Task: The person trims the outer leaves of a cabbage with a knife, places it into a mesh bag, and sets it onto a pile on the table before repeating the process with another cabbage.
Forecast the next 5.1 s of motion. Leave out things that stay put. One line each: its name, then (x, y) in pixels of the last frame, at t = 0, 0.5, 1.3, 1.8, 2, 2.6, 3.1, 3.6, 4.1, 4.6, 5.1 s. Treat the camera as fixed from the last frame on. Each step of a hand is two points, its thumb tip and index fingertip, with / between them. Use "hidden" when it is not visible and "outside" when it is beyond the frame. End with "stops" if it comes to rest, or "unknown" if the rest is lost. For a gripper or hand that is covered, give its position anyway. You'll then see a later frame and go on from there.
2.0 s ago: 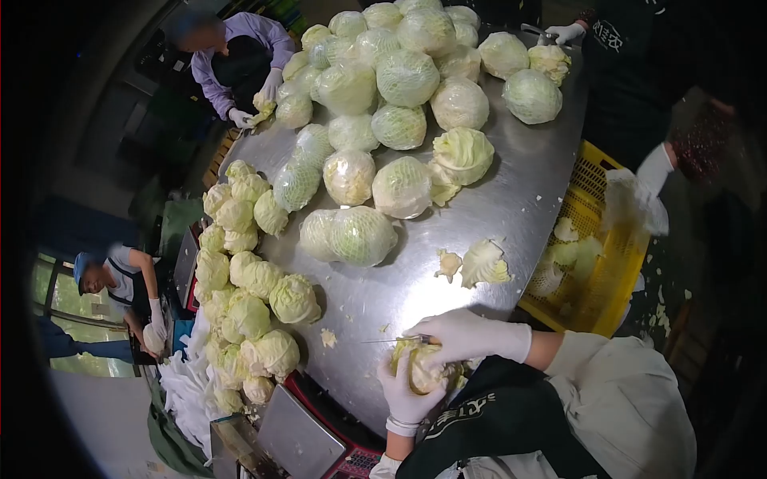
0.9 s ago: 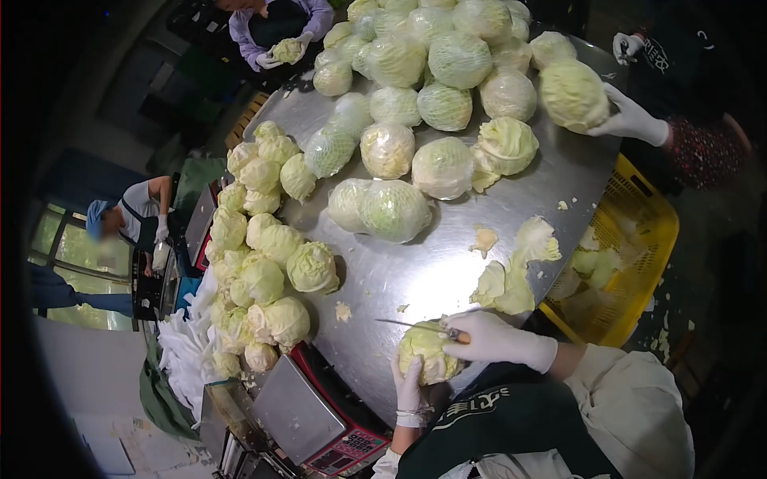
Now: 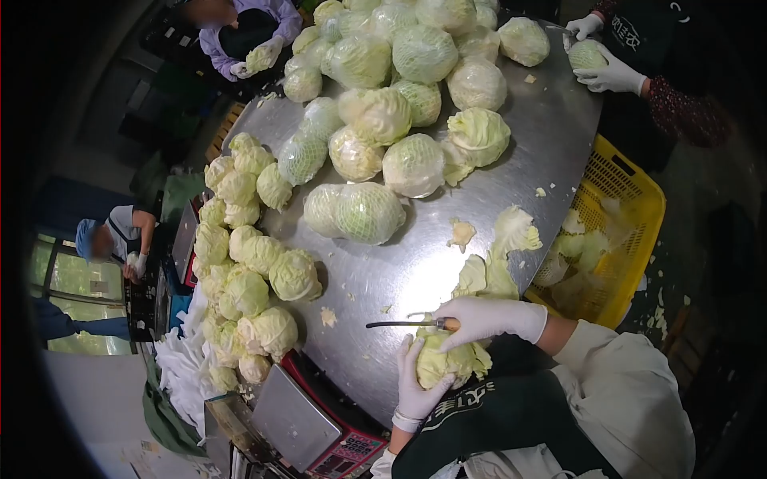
knife with wooden handle: (417, 323) (440, 272) (428, 305) (428, 315) (432, 307) (423, 306) (428, 294) (431, 298) (434, 303) (436, 308) (384, 314)
pale green unwrapped cabbage: (446, 358) (421, 352) (419, 331) (422, 324) (424, 318) (421, 320) (422, 320) (401, 354) (419, 347) (424, 347) (412, 378)
large green cabbage leaf: (473, 357) (453, 307) (458, 272) (458, 272) (458, 272) (458, 272) (458, 272) (455, 271) (462, 269) stops
light green cabbage leaf: (485, 278) (485, 278) (485, 278) (485, 278) (485, 278) (485, 278) (485, 278) (489, 280) (508, 270) stops
left hand: (451, 374)/(421, 341) (400, 361)/(401, 342) (425, 337)/(387, 319) (431, 325)/(398, 315) (432, 324)/(399, 314) (431, 324)/(397, 316) (421, 331)/(392, 320) (404, 368)/(373, 352) (438, 358)/(398, 339) (442, 374)/(412, 341) (432, 397)/(397, 354)
right hand: (445, 344)/(436, 323) (452, 307)/(454, 282) (448, 322)/(439, 297) (456, 335)/(448, 301) (457, 327)/(447, 296) (451, 323)/(441, 291) (445, 299)/(440, 278) (488, 273)/(486, 246) (480, 318)/(471, 285) (435, 322)/(431, 300) (410, 339)/(405, 306)

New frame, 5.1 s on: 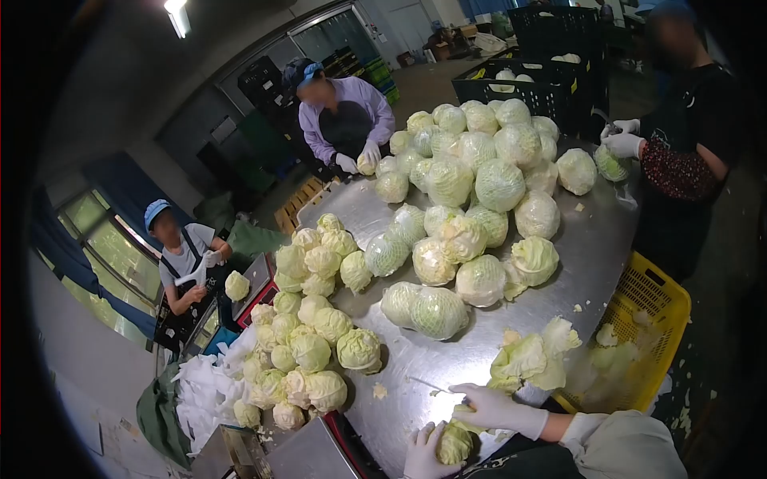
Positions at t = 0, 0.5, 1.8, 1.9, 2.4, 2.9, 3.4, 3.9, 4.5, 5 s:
knife with wooden handle: (441, 389) hidden (515, 333) (512, 348) (505, 349) (509, 325) (496, 394) (517, 375) (560, 374) (524, 345)
pale green unwrapped cabbage: (452, 442) (428, 432) (447, 431) (445, 429) (434, 433) (413, 432) (264, 394) (274, 339) stops
plastic-wrapped pair of cabbages: (424, 310) (424, 310) (424, 310) (424, 310) (424, 310) (424, 310) (424, 310) (424, 310) (426, 310) (479, 358)
large green cabbage leaf: (516, 362) (557, 318) (577, 308) stops
light green cabbage leaf: (549, 370) (595, 331) (584, 358) (584, 358) hidden hidden hidden hidden hidden hidden
whitish cabbage leaf: (560, 335) (586, 296) (596, 282) stops
left hand: (463, 462)/(442, 423) (399, 432)/(421, 421) (410, 421)/(442, 407) (409, 420)/(440, 406) (396, 425)/(426, 413) (370, 428)/(395, 413) (243, 391)/(261, 385) (322, 332)/(303, 323) (420, 295)/(383, 308) (466, 391)/(430, 366)
right hand: (458, 410)/(459, 386) (544, 364)/(549, 342) (500, 365)/(500, 341) (498, 371)/(498, 340) (499, 377)/(497, 350) (511, 356)/(511, 338) (501, 410)/(503, 401) (514, 391)/(520, 381) (558, 385)/(563, 369) (520, 365)/(528, 344)

